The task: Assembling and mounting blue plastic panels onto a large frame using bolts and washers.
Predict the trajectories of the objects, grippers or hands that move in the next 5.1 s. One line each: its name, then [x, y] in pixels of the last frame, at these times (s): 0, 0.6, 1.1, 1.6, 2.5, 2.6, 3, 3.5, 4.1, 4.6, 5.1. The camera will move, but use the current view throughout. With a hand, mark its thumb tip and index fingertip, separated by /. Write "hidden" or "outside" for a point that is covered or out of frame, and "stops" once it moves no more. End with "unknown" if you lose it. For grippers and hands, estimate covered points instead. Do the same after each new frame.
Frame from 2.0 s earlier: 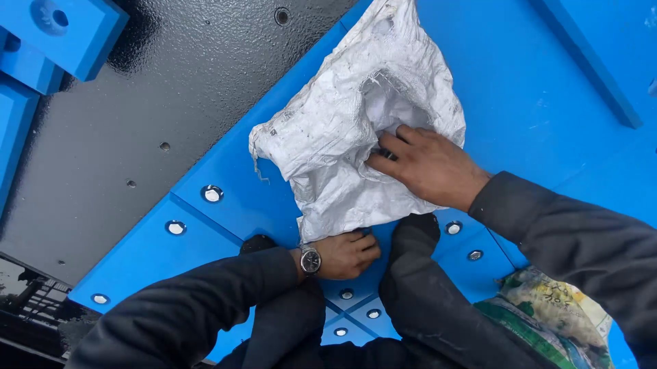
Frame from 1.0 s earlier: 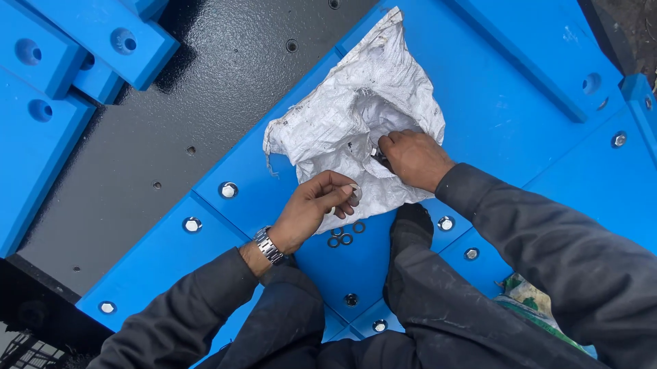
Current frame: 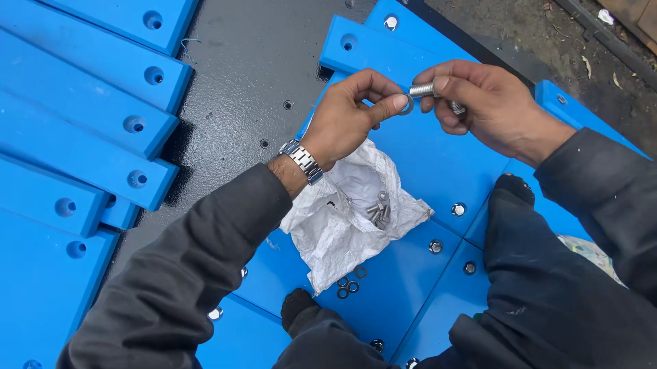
narrow blue plastic strip with two holes: [413, 64] [413, 64] [378, 80] [371, 87] [418, 60] [418, 54] [422, 55] [426, 46] stops
steel hex bolt: [423, 90] [415, 101] [463, 90] [552, 116] [558, 115] [561, 112] [560, 106] [515, 91] stops
steel hex bolt: [458, 107] [421, 127] [466, 106] hidden hidden hidden hidden hidden hidden hidden hidden
steel washer: [406, 105] [427, 99] [464, 87] hidden hidden hidden hidden hidden hidden hidden hidden
left hand: [404, 104]/[400, 100] [426, 111]/[428, 81] [384, 137]/[402, 67] [362, 122]/[390, 62] [415, 84]/[426, 54] [419, 82]/[429, 50] [415, 84]/[439, 48] [424, 76]/[441, 40] [425, 78]/[437, 41] stops
right hand: [442, 81]/[422, 87] [443, 88]/[410, 112] [480, 80]/[453, 85] [547, 113]/[552, 112] [551, 113]/[555, 108] [559, 109]/[556, 107] [552, 108]/[549, 109] [516, 97]/[515, 88] [513, 100]/[510, 84] [511, 98]/[513, 88] [510, 95]/[506, 86]

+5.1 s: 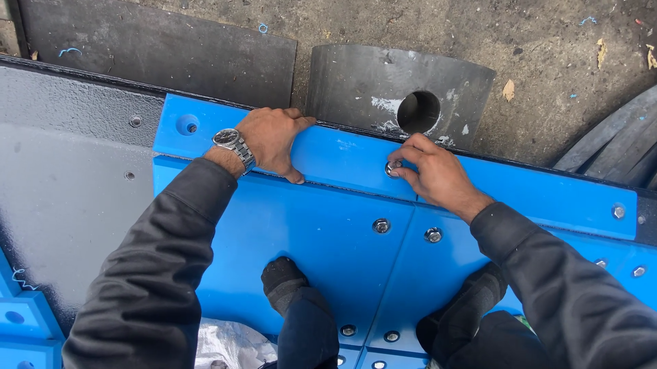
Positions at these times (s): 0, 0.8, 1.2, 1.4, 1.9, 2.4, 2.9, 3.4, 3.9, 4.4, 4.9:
narrow blue plastic strip with two holes: [292, 148] [286, 147] [285, 146] [283, 151] [287, 148] [282, 147] [285, 144] [280, 143] [280, 141] [277, 141] [281, 146]
steel hex bolt: [393, 168] [388, 167] [385, 165] [384, 169] [389, 167] [381, 167] [381, 168] [378, 167] [375, 166] stops
left hand: [295, 188]/[308, 121] [292, 187]/[304, 120] [290, 186]/[303, 121] [288, 189]/[304, 123] [290, 188]/[304, 121] [287, 185]/[300, 120] [285, 184]/[301, 117] [282, 181]/[299, 117] stops
right hand: [392, 177]/[389, 163] [388, 180]/[389, 166] [388, 175]/[387, 159] [385, 176]/[391, 163] [389, 173]/[397, 162] [380, 175]/[392, 167] [375, 173]/[394, 171] [375, 170]/[393, 175] [368, 166]/[394, 177] [370, 166]/[385, 169] [371, 173]/[383, 164]

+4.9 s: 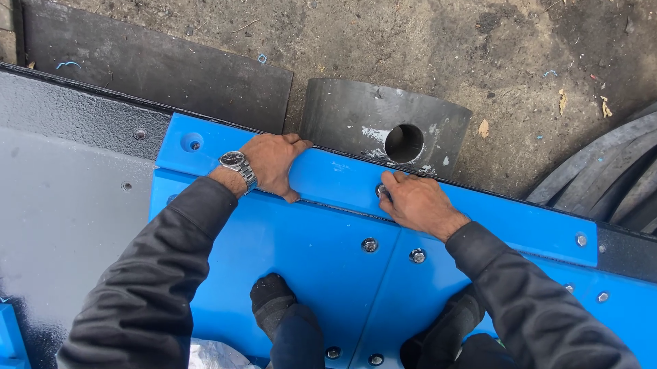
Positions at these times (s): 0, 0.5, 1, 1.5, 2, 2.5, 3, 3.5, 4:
narrow blue plastic strip with two holes: [289, 168] [285, 166] [293, 177] [295, 180] [294, 181] [295, 180] [281, 187] [233, 173] [233, 173]
steel hex bolt: [382, 191] [376, 192] hidden hidden hidden [376, 217] [372, 218] hidden hidden
left hand: [291, 204]/[305, 142] [284, 201]/[298, 141] [282, 203]/[302, 150] [282, 209]/[304, 155] [283, 207]/[305, 154] [284, 207]/[307, 155] [324, 213]/[316, 163] [338, 138]/[320, 148] [189, 119]/[195, 110]
right hand: [380, 194]/[391, 184] [367, 190]/[389, 201] [365, 204]/[379, 206] [366, 208]/[380, 205] [365, 209]/[378, 211] [368, 212]/[380, 203] [382, 207]/[397, 211] [341, 150]/[340, 147] [295, 146]/[310, 151]

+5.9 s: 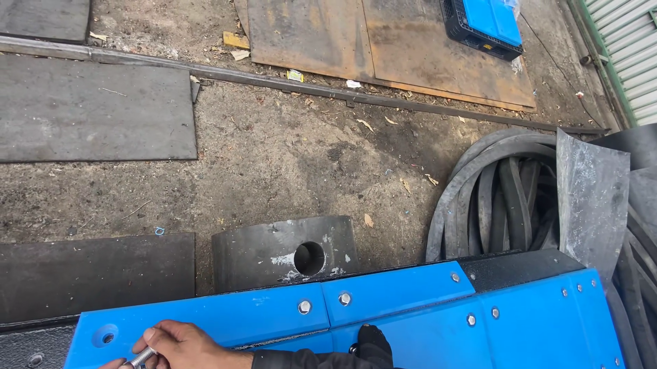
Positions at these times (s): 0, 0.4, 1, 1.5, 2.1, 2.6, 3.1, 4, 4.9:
narrow blue plastic strip with two holes: [205, 322] [205, 322] [205, 322] [205, 322] [205, 322] [252, 309] stops
steel hex bolt: [142, 358] [151, 354] [205, 339] [196, 347] [167, 334] [174, 303] [148, 315] [156, 312] hidden
steel washer: hidden hidden [200, 341] [210, 338] [185, 323] [187, 293] hidden hidden hidden
right hand: [149, 335]/[142, 353] [161, 328]/[151, 350] [213, 315]/[206, 331] [218, 312]/[215, 325] [201, 310]/[193, 312] [188, 300]/[183, 287] [158, 319]/[157, 303] [170, 311]/[174, 298] [149, 319]/[161, 297]

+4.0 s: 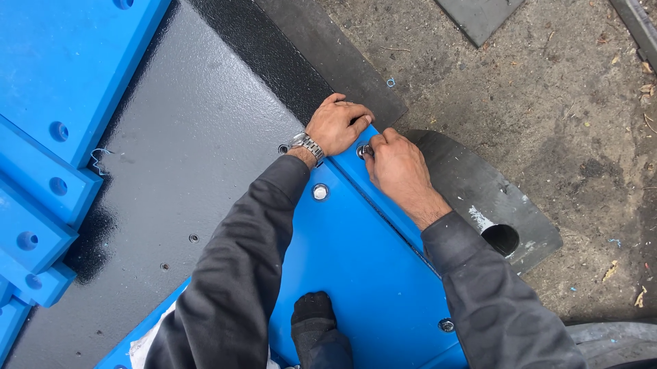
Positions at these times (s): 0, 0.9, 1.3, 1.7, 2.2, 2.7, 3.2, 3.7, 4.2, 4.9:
narrow blue plastic strip with two holes: [426, 221] [420, 221] [424, 221] [424, 214] [423, 213] [427, 211] [439, 172] [432, 168] [439, 163] [444, 168]
steel hex bolt: [495, 303] [495, 303] [495, 303] [495, 303] [495, 303] [495, 303] [495, 303] [495, 303] [495, 303] [527, 218]
steel hex bolt: [364, 152] hidden hidden hidden hidden [372, 127] stops
left hand: [368, 119]/[370, 120] [368, 119]/[366, 118] [364, 116]/[367, 118] [362, 111]/[366, 113] [362, 107]/[361, 110] [340, 179]/[366, 115] [346, 156]/[371, 87] [338, 148]/[361, 82] [350, 145]/[367, 80] [382, 90]/[385, 91]
right hand: [365, 158]/[376, 151] [355, 150]/[373, 141] [357, 139]/[374, 145] [358, 137]/[374, 141] [355, 144]/[369, 140] [494, 182]/[508, 197] [537, 260]/[532, 203] [527, 257]/[529, 203] [519, 253]/[532, 194] [517, 222]/[533, 221]

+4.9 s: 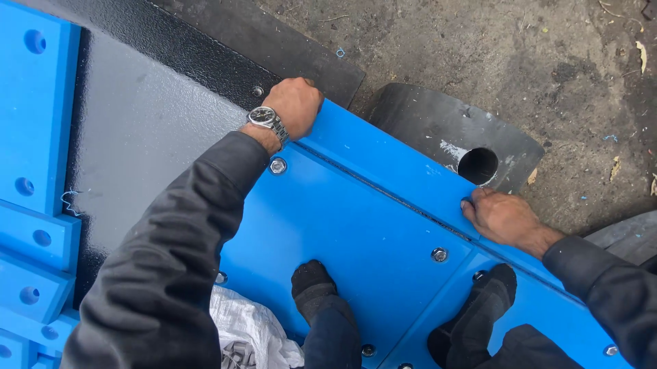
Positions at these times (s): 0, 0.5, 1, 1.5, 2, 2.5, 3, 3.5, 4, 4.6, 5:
large blue plastic panel: [31, 108] [31, 108] [31, 108] [31, 108] [31, 108] [31, 108] [31, 108] [31, 108] outside outside [55, 264]
steel hex bolt: [468, 204] [452, 213] [456, 208] [460, 195] [487, 207] [512, 219] hidden hidden hidden hidden hidden
left hand: [306, 106]/[310, 106] [309, 115]/[318, 106] [345, 142]/[344, 119] [417, 207]/[423, 152] [418, 205]/[424, 153] [236, 277]/[207, 251] [228, 332]/[202, 315] [142, 189]/[111, 212] [109, 228]/[79, 215] [173, 270]/[156, 260] [204, 294]/[200, 287]
right hand: [465, 208]/[481, 204] [448, 219]/[459, 206] [455, 215]/[462, 202] [459, 199]/[469, 188] [462, 197]/[478, 191] [483, 75]/[498, 82] [442, 27]/[459, 22] [251, 110]/[266, 92] [135, 127]/[92, 102] [207, 177]/[187, 167] [260, 204]/[244, 196]

